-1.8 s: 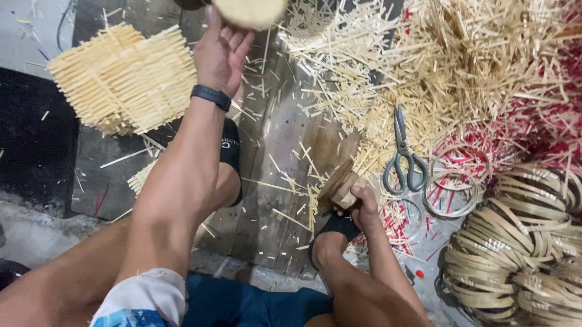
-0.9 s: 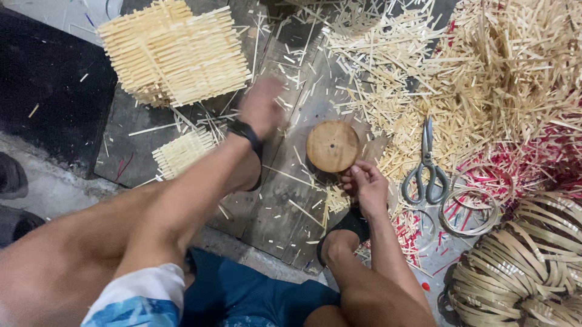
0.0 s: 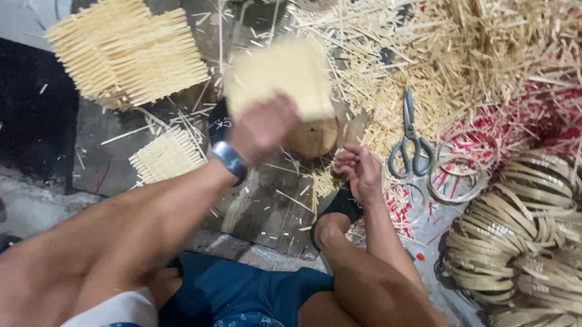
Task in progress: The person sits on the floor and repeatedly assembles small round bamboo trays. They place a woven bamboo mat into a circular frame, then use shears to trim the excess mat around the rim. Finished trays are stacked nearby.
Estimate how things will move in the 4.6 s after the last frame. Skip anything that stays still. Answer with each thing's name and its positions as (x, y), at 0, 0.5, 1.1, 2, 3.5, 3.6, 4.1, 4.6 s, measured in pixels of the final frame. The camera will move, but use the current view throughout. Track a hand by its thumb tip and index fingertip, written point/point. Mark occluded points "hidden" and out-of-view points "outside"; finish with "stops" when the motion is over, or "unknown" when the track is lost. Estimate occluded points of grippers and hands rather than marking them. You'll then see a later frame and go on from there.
woven bamboo mat: (277, 82) (321, 139) (324, 139) (316, 133) (317, 123) (318, 123) (317, 125) (327, 126)
left hand: (282, 120)/(287, 102) (316, 152)/(336, 113) (321, 152)/(341, 124) (290, 124)/(260, 99) (296, 122)/(286, 103) (297, 120)/(285, 101) (308, 161)/(301, 160) (301, 161)/(298, 159)
right hand: (365, 150)/(348, 149) (343, 146)/(353, 134) (341, 152)/(354, 139) (342, 132)/(350, 128) (338, 138)/(348, 137) (339, 138)/(347, 137) (336, 137)/(347, 135) (335, 135)/(347, 135)

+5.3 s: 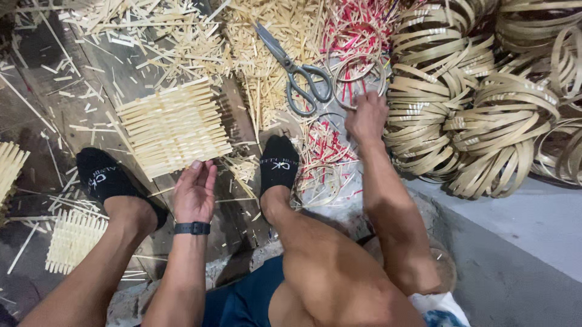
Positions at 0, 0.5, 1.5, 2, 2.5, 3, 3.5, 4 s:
woven bamboo mat: (175, 127) (157, 137) stops
thin bamboo ring: (358, 84) (327, 101) (228, 214) (111, 107) (167, 162) (178, 122) stops
left hand: (196, 165)/(196, 165) (300, 150)/(298, 128) (118, 132)/(155, 189) (9, 123)/(43, 110) (103, 124)/(101, 151) (137, 124)/(128, 116) (147, 128)/(138, 124) (146, 129)/(135, 124)
right hand: (351, 108)/(353, 99) (322, 124)/(323, 119) (178, 198)/(161, 183) (140, 84)/(137, 95) (155, 114)/(192, 134) (199, 111)/(203, 104) (203, 110)/(208, 104) (198, 110)/(204, 103)

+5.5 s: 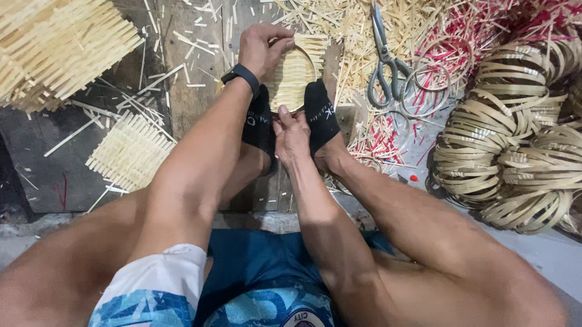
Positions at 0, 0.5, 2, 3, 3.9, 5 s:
round wooden mold with handle: hidden hidden hidden (301, 59) (325, 76) (319, 78)
thin bamboo ring: (286, 77) (288, 78) (289, 78) (298, 56) (324, 71) (318, 75)
gray-handled metal shears: (385, 57) (385, 57) (385, 57) (386, 55) (361, 89) (366, 76)
left hand: (302, 32)/(302, 20) (302, 35)/(300, 25) (306, 34)/(297, 29) (321, 83)/(321, 66) (328, 107)/(332, 61) (319, 101)/(327, 63)
right hand: (280, 97)/(286, 88) (284, 102)/(289, 91) (360, 43)/(343, 62) (382, 86)/(399, 65) (373, 103)/(385, 99) (371, 95)/(390, 78)

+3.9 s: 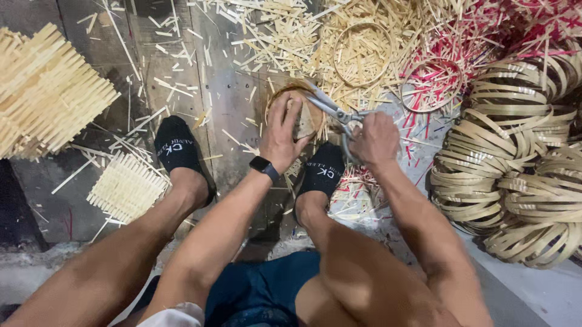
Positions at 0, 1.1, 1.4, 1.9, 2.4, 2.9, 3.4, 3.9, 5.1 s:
round wooden mold with handle: (296, 111) (290, 114) (288, 115) (286, 115) (280, 110) (282, 112) stops
thin bamboo ring: (295, 106) (288, 111) (286, 113) (285, 113) (279, 109) (280, 109) (282, 109) (284, 108) (282, 113)
gray-handled metal shears: (342, 117) (343, 105) (341, 107) (346, 100) (321, 132) (339, 123) (339, 118) (353, 101) (332, 106)
left hand: (304, 139)/(299, 97) (293, 135)/(295, 99) (288, 137)/(298, 102) (295, 140)/(297, 105) (293, 132)/(296, 106) (299, 130)/(268, 95) (316, 114)/(264, 103) (307, 120)/(269, 97) (285, 133)/(282, 97)
right hand: (357, 130)/(368, 125) (351, 123)/(370, 106) (357, 115)/(367, 107) (356, 106)/(369, 103) (315, 148)/(326, 157) (338, 138)/(359, 122) (340, 136)/(363, 124) (352, 115)/(374, 111) (349, 113)/(356, 104)

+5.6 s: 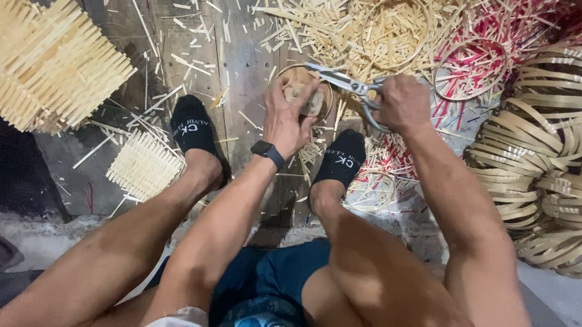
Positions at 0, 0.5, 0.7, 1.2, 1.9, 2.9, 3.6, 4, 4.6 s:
round wooden mold with handle: (301, 94) (303, 94) (304, 97) (318, 107) (305, 108) (322, 113) (333, 107) (336, 111) (292, 94)
woven bamboo mat: hidden hidden hidden (322, 80) (305, 109) (316, 102) (281, 79) hidden hidden
thin bamboo ring: (301, 93) (301, 93) (302, 94) (316, 102) (305, 109) (317, 105) (281, 79) hidden hidden
gray-handled metal shears: (358, 88) (357, 84) (385, 70) (383, 79) stops
left hand: (314, 121)/(316, 81) (310, 123)/(323, 88) (308, 112)/(304, 81) (312, 75)/(313, 67) (285, 110)/(291, 109) (303, 104)/(299, 97) (262, 38)/(267, 49) unknown
right hand: (372, 100)/(389, 92) (367, 101)/(388, 91) (378, 92)/(400, 80) (339, 99)/(342, 95) (330, 115)/(331, 119) (313, 121)/(329, 109) (346, 108)/(335, 105) (349, 108)/(345, 115) (309, 96)/(309, 87)

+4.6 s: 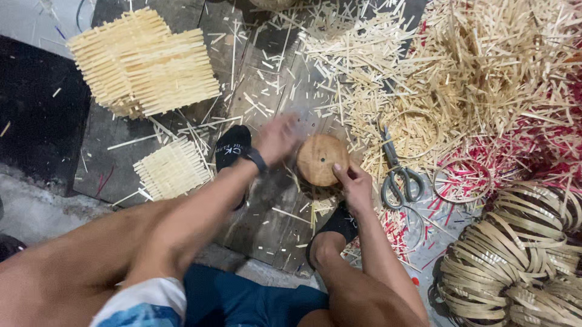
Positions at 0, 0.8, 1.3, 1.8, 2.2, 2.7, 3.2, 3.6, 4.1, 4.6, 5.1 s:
woven bamboo mat: (170, 73) (323, 159) (320, 164) (317, 163) (314, 164) (308, 166) (306, 166) (320, 171) stops
thin bamboo ring: (462, 181) (462, 181) (462, 181) (462, 181) (462, 181) (462, 181) (465, 190) (441, 212) (400, 243) (370, 266) (364, 219)
left hand: (297, 134)/(296, 113) (316, 188)/(332, 182) (301, 160)/(299, 148) (304, 187)/(296, 179) (303, 193)/(300, 190) (299, 195)/(297, 191) (302, 198)/(300, 195) (350, 235)/(354, 222) (359, 176)/(371, 188) (354, 143)/(348, 192) (347, 138)/(339, 153)
right hand: (337, 166)/(337, 159) (356, 170)/(352, 168) (341, 172)/(348, 168) (338, 172)/(348, 168) (336, 173)/(345, 170) (338, 174)/(345, 172) (432, 188)/(442, 184) (441, 199)/(439, 197) (414, 198)/(421, 196) (355, 207)/(361, 203) (429, 183)/(403, 194)

